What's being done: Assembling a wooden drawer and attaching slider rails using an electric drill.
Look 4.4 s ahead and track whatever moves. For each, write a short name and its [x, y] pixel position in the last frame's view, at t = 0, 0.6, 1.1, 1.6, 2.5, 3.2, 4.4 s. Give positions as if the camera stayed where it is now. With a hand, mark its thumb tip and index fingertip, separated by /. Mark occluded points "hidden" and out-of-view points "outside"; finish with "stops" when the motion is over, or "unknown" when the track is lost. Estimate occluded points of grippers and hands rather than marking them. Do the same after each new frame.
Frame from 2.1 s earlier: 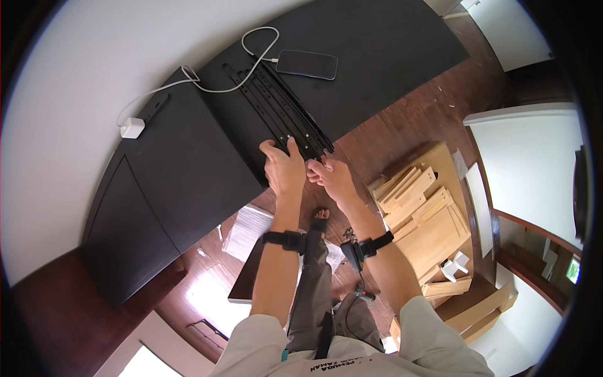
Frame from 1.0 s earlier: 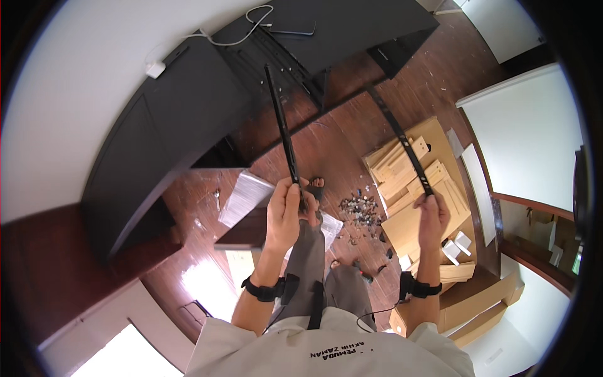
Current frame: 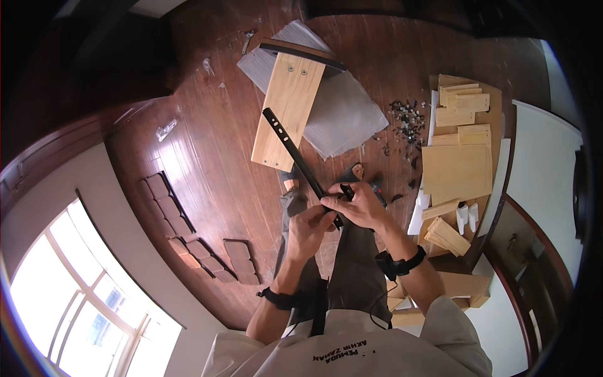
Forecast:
black metal slider rail: [301, 165] [306, 128] [304, 118] [301, 116] [296, 115] [295, 110] [291, 108]
black metal slider rail: [347, 191] [308, 164] [306, 146] [308, 144] [306, 138] [333, 164] [347, 194]
left hand: [332, 214]/[331, 215] [285, 180]/[284, 179] [279, 174]/[278, 172] [279, 174]/[278, 170] [276, 170]/[271, 166] [273, 169]/[269, 165] [266, 169]/[265, 162]
right hand: [326, 199]/[330, 197] [290, 167]/[296, 160] [291, 148]/[297, 150] [291, 146]/[297, 148] [290, 138]/[294, 144] [326, 135]/[325, 138] [348, 163]/[346, 165]

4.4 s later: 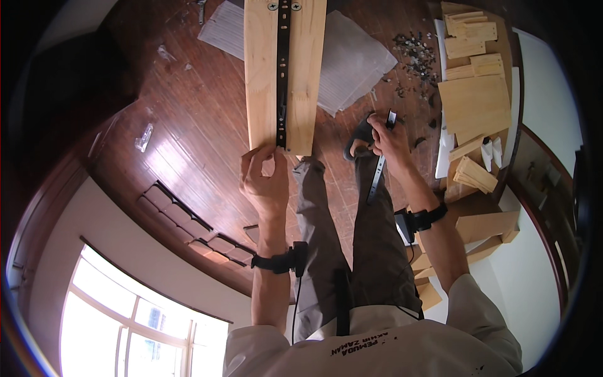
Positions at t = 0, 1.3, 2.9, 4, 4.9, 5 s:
black metal slider rail: [382, 160] [343, 90] stops
blue cordless drill: [396, 137] [396, 137] [396, 137] hidden [446, 194] [438, 189]
small metal screw: hidden hidden hidden hidden [361, 139] [352, 129]
left hand: [272, 154]/[268, 147] [329, 94]/[324, 94] [357, 90]/[355, 90] [380, 98]/[379, 101] [342, 118]/[350, 117] [328, 115]/[338, 113]
right hand: [373, 120]/[369, 122] [407, 101]/[407, 100] [406, 73]/[407, 71] [387, 122]/[391, 110] [416, 215]/[417, 209] [406, 213]/[408, 207]

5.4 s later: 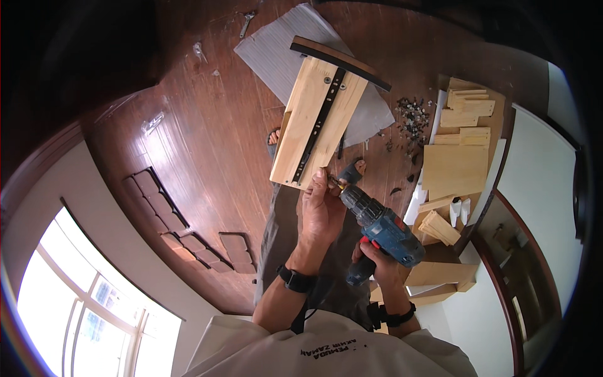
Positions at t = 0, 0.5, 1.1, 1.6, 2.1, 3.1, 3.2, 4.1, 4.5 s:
blue cordless drill: [383, 229] [385, 217] [396, 196] [402, 173] [392, 144] [375, 129] [374, 128] [378, 121] [385, 123]
small metal screw: [330, 176] [328, 161] [337, 134] [343, 107] [336, 85] stops
left hand: [316, 171]/[327, 172] [313, 155]/[327, 153] [325, 130]/[339, 127] [316, 142]/[300, 131] [315, 143]/[306, 134] [321, 142]/[313, 139] [321, 142]/[313, 139] [327, 143]/[318, 142] [328, 144]/[319, 143]
right hand: [360, 243]/[362, 241] [359, 234]/[357, 214] [365, 213]/[368, 207] [370, 187]/[373, 183] [366, 168]/[373, 162] [369, 157]/[386, 142] [369, 157]/[386, 141] [378, 154]/[391, 140] [386, 157]/[399, 136]

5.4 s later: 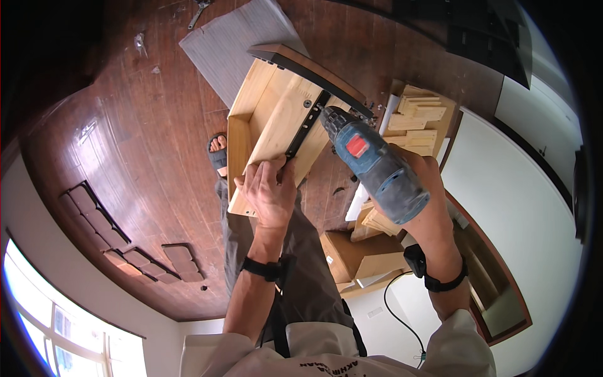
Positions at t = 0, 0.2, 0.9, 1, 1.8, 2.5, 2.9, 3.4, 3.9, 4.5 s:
blue cordless drill: [372, 165] [376, 162] [368, 228] [369, 225] [382, 157] [374, 158] [378, 165] [380, 170] [379, 191] [379, 210]
small metal screw: [319, 107] [321, 105] [310, 173] [311, 168] [317, 104] [320, 105] [320, 105] [323, 105] [320, 110] [303, 127]
left hand: [290, 163]/[282, 165] [289, 163]/[280, 163] [260, 193]/[249, 182] [259, 196]/[248, 183] [247, 215]/[227, 184] [252, 218]/[239, 195] [253, 217]/[241, 195] [254, 152]/[267, 153] [309, 109]/[329, 120] [267, 168]/[260, 147]
right hand: [367, 196]/[381, 154] [376, 188]/[388, 150] [341, 248]/[348, 235] [341, 243]/[347, 230] [352, 168]/[353, 162] [351, 179]/[367, 168] [352, 186]/[365, 177] [353, 189]/[360, 179] [348, 208]/[359, 195] [350, 236]/[349, 211]

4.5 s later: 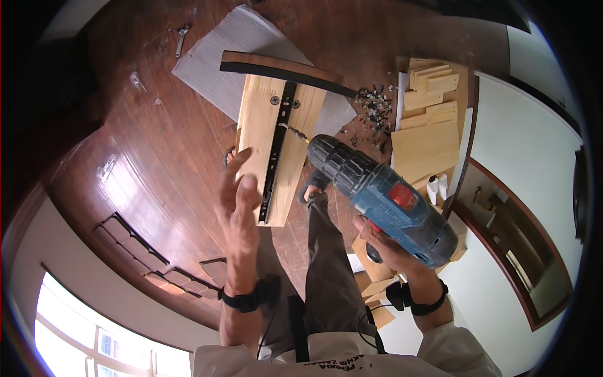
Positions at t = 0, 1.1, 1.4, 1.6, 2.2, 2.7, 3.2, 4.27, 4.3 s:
blue cordless drill: [388, 201] [377, 190] [370, 186] [369, 179] [361, 177] [335, 190] [313, 193] [325, 188] [325, 188]
small metal screw: [285, 125] [298, 110] [291, 109] [293, 103] stops
left hand: [252, 176]/[250, 156] [264, 226]/[238, 209] [263, 227]/[238, 210] [264, 226]/[239, 210] [263, 225]/[241, 211] [263, 226]/[240, 212] [266, 224]/[243, 212] stops
right hand: [357, 235]/[355, 207] [344, 222]/[349, 202] [338, 216]/[346, 200] [340, 213]/[350, 202] [337, 204]/[345, 185] [332, 204]/[346, 166] [323, 204]/[336, 177] [332, 198]/[345, 179] [333, 197]/[346, 179]

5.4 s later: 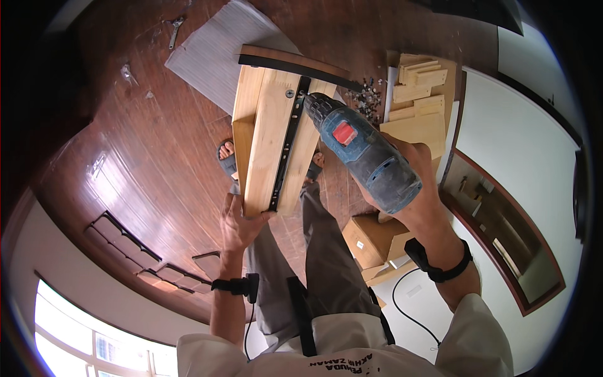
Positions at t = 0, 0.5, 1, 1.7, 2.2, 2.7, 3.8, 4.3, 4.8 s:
blue cordless drill: [361, 151] [367, 152] [386, 167] [373, 190] [366, 188] [360, 178] [361, 188] [359, 239] [341, 219]
small metal screw: [302, 93] [302, 93] [303, 98] [290, 118] [290, 116] [294, 108] [298, 106] [290, 153] [295, 126]
left hand: [273, 214]/[247, 202] [274, 214]/[247, 199] [268, 217]/[245, 198] [260, 215]/[243, 203] [260, 215]/[242, 206] [262, 215]/[243, 208] [264, 218]/[238, 192] [274, 143]/[299, 143] [285, 132]/[306, 125]
right hand: [360, 174]/[369, 144] [356, 177]/[371, 154] [357, 189]/[364, 172] [341, 221]/[349, 197] [339, 218]/[347, 195] [337, 207]/[346, 186] [349, 204]/[363, 168] [340, 248]/[353, 225] [340, 231]/[353, 179]

